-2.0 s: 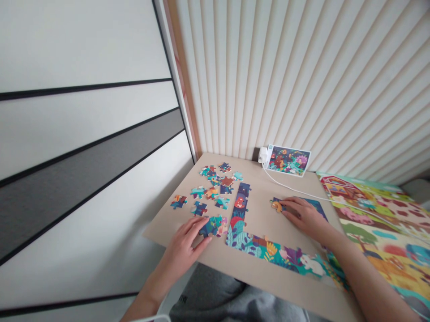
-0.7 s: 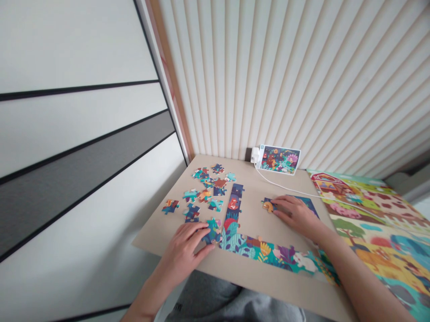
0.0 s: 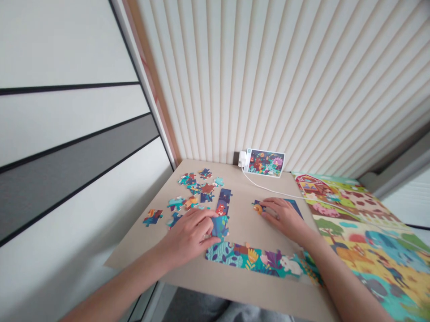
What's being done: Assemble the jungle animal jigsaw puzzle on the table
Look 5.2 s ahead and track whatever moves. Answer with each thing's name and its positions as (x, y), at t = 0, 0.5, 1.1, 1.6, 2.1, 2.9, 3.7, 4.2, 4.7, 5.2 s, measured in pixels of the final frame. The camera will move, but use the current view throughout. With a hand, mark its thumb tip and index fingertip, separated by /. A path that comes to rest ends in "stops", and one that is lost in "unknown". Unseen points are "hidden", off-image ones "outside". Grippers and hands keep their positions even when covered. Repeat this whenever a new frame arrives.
teal and blue puzzle piece: (220, 226) (250, 209) (252, 209) (252, 209) (252, 207) (273, 194) (252, 199) stops
left hand: (216, 238)/(209, 236) (240, 213)/(241, 211) (220, 193)/(222, 195) (224, 199)/(228, 199) (225, 201)/(229, 201) (222, 199)/(226, 198) (241, 209)/(247, 204) (248, 213)/(253, 206) (250, 216)/(255, 205) (251, 216)/(258, 209)
right hand: (265, 213)/(259, 205) (257, 213)/(251, 203) (259, 213)/(254, 204) (259, 211)/(255, 205) (260, 208)/(256, 203) (280, 195)/(278, 192) (261, 214)/(260, 198) (268, 211)/(264, 196) (264, 210)/(257, 205) (284, 207)/(281, 195)

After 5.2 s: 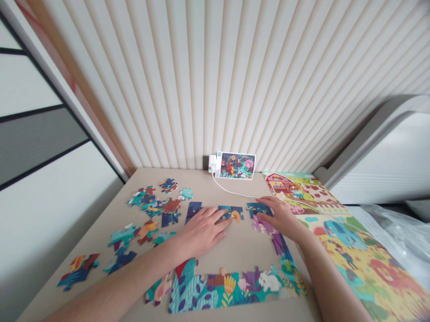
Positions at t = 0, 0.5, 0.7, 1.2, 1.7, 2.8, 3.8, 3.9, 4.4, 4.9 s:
dark blue leafy puzzle piece: (153, 209) (153, 209) (153, 209) (153, 209) (153, 209) (153, 209) (153, 209) (154, 207) (159, 196) (239, 219)
left hand: (226, 233)/(233, 221) (230, 232)/(235, 217) (231, 231)/(236, 217) (236, 258)/(234, 237) (172, 200)/(176, 193) unknown
right hand: (258, 213)/(255, 200) (256, 216)/(252, 204) (256, 215)/(252, 205) (242, 226)/(232, 215) (241, 222)/(232, 214) (243, 223)/(235, 216) (243, 223)/(233, 218) (243, 223)/(234, 218) (242, 222)/(233, 216) (244, 215)/(239, 205)

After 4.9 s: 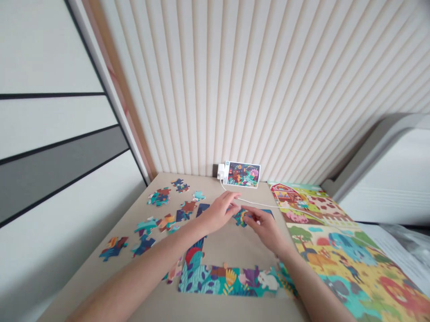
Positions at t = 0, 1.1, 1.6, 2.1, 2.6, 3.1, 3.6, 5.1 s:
left hand: (238, 210)/(244, 198) (233, 221)/(234, 222) (232, 222)/(234, 222) (231, 221)/(232, 223) (224, 216)/(228, 209) (221, 216)/(225, 208) stops
right hand: (246, 216)/(242, 208) (249, 210)/(251, 211) (247, 218)/(242, 212) (246, 218)/(240, 213) (249, 217)/(244, 205) (248, 218)/(246, 202) (249, 218)/(246, 206) (244, 216)/(242, 207)

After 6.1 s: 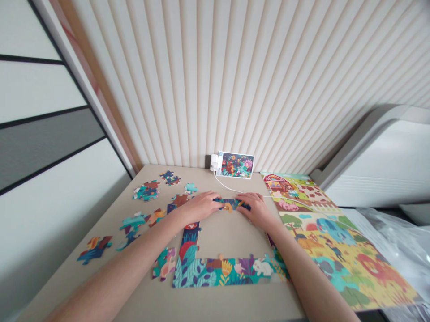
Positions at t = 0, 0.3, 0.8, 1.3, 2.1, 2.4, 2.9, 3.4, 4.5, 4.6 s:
right hand: (238, 207)/(235, 199) (238, 209)/(234, 206) (239, 210)/(234, 208) (247, 209)/(244, 195) (247, 210)/(242, 204) (246, 211)/(241, 204) (239, 211)/(233, 207) (237, 212)/(232, 207) (245, 211)/(240, 200) (245, 210)/(240, 197)

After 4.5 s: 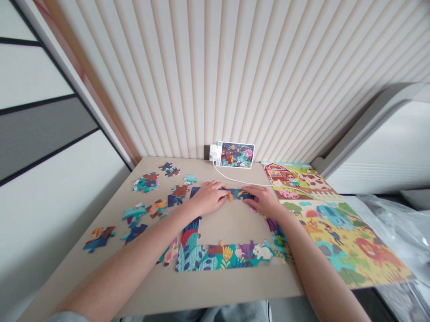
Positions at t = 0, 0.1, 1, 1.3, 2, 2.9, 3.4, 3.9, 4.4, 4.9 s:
left hand: (226, 199)/(231, 196) (226, 198)/(231, 196) (209, 182)/(212, 179) (228, 202)/(233, 196) (227, 199)/(231, 193) (229, 199)/(232, 191) (229, 199)/(231, 191) (229, 199)/(232, 191) (229, 198)/(232, 190) (225, 200)/(228, 185)
right hand: (245, 200)/(240, 190) (245, 199)/(240, 187) (246, 199)/(240, 189) (245, 199)/(239, 190) (246, 199)/(239, 192) (245, 200)/(238, 196) (242, 198)/(239, 187) (238, 196)/(235, 190) (240, 191)/(236, 189) (240, 192)/(237, 189)

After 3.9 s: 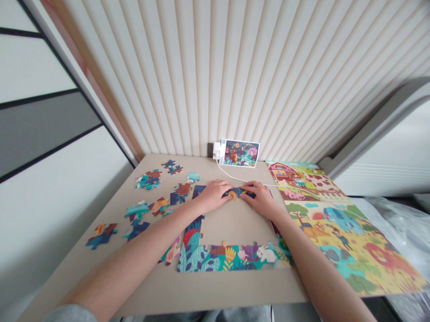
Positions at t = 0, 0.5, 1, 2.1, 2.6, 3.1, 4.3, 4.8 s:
teal and blue puzzle piece: (226, 193) (226, 193) (223, 192) (216, 192) stops
left hand: (232, 198)/(235, 190) (232, 197)/(236, 189) (228, 199)/(232, 183) (203, 187)/(212, 184) (196, 201)/(203, 195) (193, 202)/(201, 197) (208, 210)/(215, 200) (208, 210)/(215, 200)
right hand: (242, 195)/(239, 188) (244, 190)/(239, 188) (244, 191)/(240, 188) (239, 200)/(235, 191) (242, 198)/(237, 189) (241, 201)/(236, 200) (238, 202)/(231, 201) (236, 200)/(229, 195)

